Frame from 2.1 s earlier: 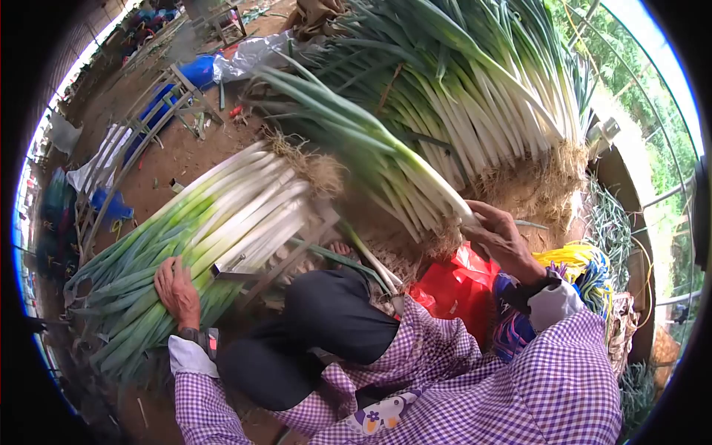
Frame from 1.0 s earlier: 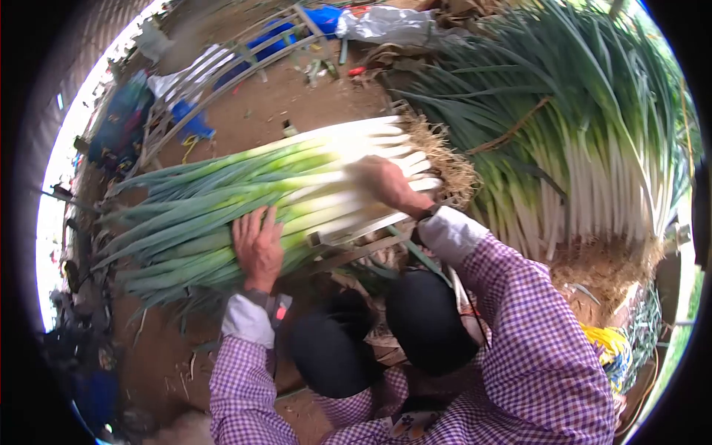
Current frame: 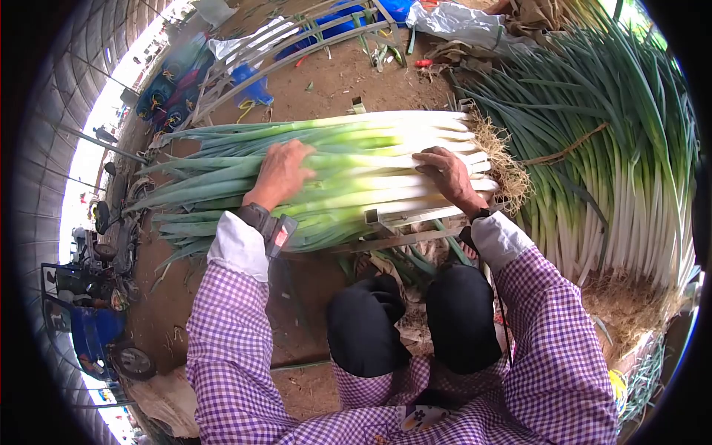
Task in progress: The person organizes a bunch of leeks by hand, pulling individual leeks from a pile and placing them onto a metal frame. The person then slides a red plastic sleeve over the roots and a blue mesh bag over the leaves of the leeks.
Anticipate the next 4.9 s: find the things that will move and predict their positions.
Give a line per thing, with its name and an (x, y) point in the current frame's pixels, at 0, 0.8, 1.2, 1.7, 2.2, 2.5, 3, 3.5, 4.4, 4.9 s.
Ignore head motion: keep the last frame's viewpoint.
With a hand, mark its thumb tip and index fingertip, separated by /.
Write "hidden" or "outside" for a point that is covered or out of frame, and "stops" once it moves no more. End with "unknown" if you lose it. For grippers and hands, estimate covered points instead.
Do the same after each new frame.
leek with green leaves: (345, 161) (351, 173) (360, 173) (374, 174) hidden hidden hidden hidden hidden hidden
leek with green leaves: hidden hidden hidden hidden hidden (521, 206) (521, 206) (513, 214) (540, 254) (641, 303)
left hand: (309, 175)/(311, 153) (319, 194)/(315, 167) (329, 189)/(320, 163) (331, 189)/(321, 167) (327, 185)/(320, 166) (325, 184)/(319, 164) (321, 184)/(318, 164) (321, 183)/(318, 164) (328, 183)/(321, 165) (330, 186)/(319, 169)
right hand: (422, 167)/(416, 158) (428, 170)/(422, 162) (429, 173)/(426, 160) (450, 173)/(450, 165) (462, 174)/(463, 160) (540, 208)/(539, 204) (506, 249)/(512, 248) (504, 251)/(514, 245) (535, 287)/(528, 287) (617, 360)/(619, 333)

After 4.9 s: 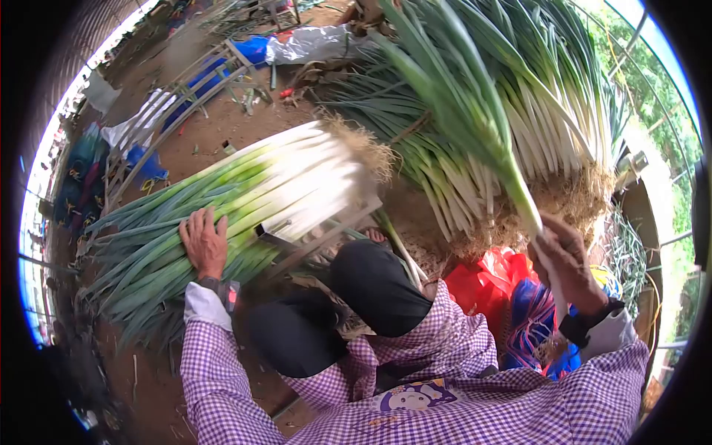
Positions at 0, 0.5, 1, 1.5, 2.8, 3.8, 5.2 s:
leek with green leaves: (506, 167) (192, 110) (226, 187) (225, 188) (221, 188) (236, 188) (241, 188)
left hand: (223, 220)/(210, 209) (222, 219)/(208, 208) (224, 221)/(210, 204) (221, 222)/(207, 204) (216, 193)/(206, 175) (223, 200)/(214, 196) (227, 199)/(218, 194)
right hand: (539, 234)/(527, 216) (262, 126)/(253, 102) (264, 181)/(257, 170) (272, 175)/(265, 167) (269, 177)/(266, 170) (289, 172)/(286, 154) (291, 171)/(287, 157)

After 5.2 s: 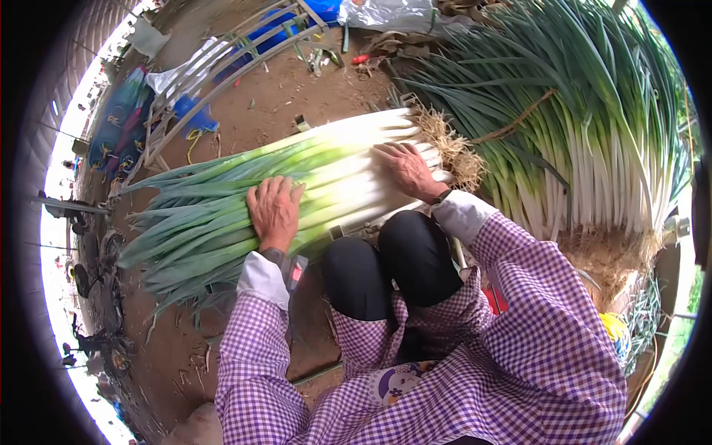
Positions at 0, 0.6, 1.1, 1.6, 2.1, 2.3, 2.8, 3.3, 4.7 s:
thin leek: hidden hidden (462, 221) (451, 230) (493, 198) (492, 202) (470, 217) stops
right hand: (377, 168)/(373, 149) (384, 143)/(385, 125) (495, 146)/(495, 140) (456, 252)/(461, 248) (504, 237)/(503, 231) (502, 235)/(499, 233) (489, 228)/(495, 221) (485, 228)/(485, 221) (523, 210)/(525, 202)

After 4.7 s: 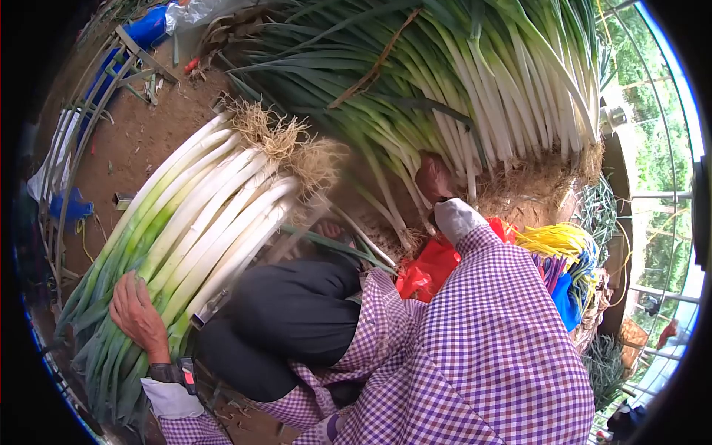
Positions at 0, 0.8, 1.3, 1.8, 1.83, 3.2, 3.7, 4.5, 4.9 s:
thick leek with green leaves: (398, 145) (380, 150) (415, 150) hidden (44, 266) (128, 259) (127, 252) (129, 262) (135, 257)
left hand: (139, 283)/(128, 274) (139, 284)/(129, 275) (139, 285)/(130, 282) (139, 289)/(129, 285) (139, 289)/(128, 285) (114, 285)/(104, 271) (115, 288)/(104, 269) (119, 288)/(105, 279) (123, 286)/(115, 284)
right hand: (420, 166)/(419, 155) (416, 231)/(418, 216) (494, 344)/(486, 285) (117, 241)/(89, 211) (120, 233)/(96, 211) (173, 212)/(167, 208) (172, 214)/(163, 200) (176, 204)/(174, 202) (174, 206)/(175, 201)

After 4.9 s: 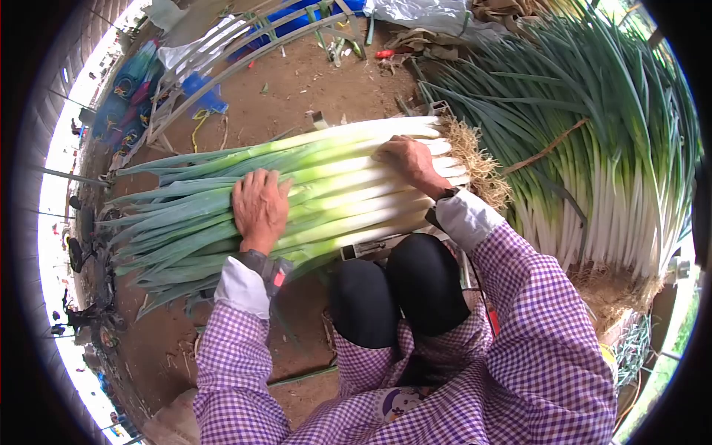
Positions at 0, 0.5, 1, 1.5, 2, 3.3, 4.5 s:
thick leek with green leaves: (317, 170) (347, 169) hidden hidden hidden hidden hidden
long curved leek: (634, 133) (634, 133) (634, 133) (634, 133) (628, 164) (309, 153) (306, 158)
left hand: (288, 184)/(276, 176) (285, 182)/(274, 180) (287, 183)/(274, 174) (283, 181)/(271, 174) (284, 181)/(273, 176) (290, 183)/(277, 173) (276, 158)/(268, 147)
right hand: (378, 158)/(380, 155) (405, 168)/(404, 159) (406, 172)/(407, 156) (640, 213)/(650, 204) (632, 225)/(640, 214) (379, 152)/(376, 135) (386, 149)/(385, 143)

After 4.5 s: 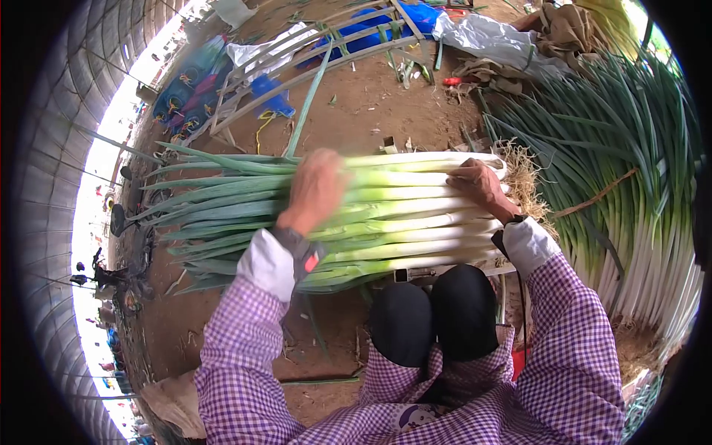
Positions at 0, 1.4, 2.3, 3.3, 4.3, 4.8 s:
long curved leek: (373, 178) (357, 179) (371, 177) (379, 187) (413, 181) hidden
left hand: (347, 176)/(340, 165) (277, 171)/(256, 170) (331, 187)/(324, 169) (336, 196)/(326, 187) (344, 197)/(333, 180) (343, 198)/(331, 182)
right hand: (450, 182)/(449, 176) (450, 183)/(451, 174) (449, 182)/(452, 174) (456, 194)/(457, 182) (460, 191)/(462, 187) (558, 209)/(567, 190)

